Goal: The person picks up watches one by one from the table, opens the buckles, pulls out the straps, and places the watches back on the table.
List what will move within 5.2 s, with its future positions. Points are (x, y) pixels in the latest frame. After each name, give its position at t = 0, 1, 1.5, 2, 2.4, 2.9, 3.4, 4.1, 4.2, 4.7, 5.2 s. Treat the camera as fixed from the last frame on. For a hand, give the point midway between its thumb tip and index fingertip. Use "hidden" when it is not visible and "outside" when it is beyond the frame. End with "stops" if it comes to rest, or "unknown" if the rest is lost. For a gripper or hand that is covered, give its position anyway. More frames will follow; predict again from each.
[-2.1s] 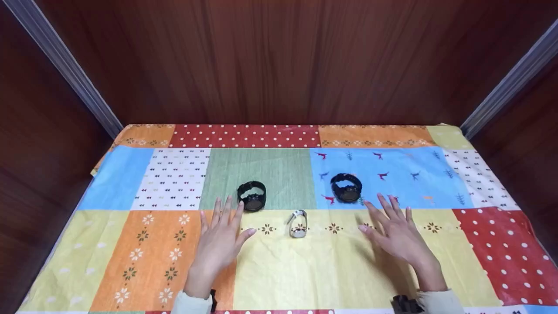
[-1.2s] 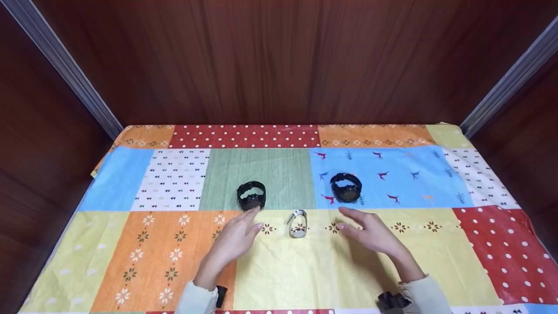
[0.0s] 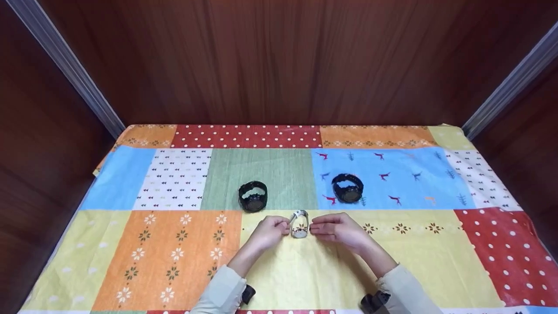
white-strap watch with rose-gold case: (299, 224) (299, 225) (300, 218) (301, 209) (301, 204) (302, 199) stops
left hand: (293, 222) (295, 221) (294, 214) (295, 205) (296, 201) (297, 198) (300, 197) (300, 195) (300, 195) (301, 196) (304, 198)
right hand: (319, 222) (319, 221) (321, 215) (324, 206) (324, 200) (323, 198) stops

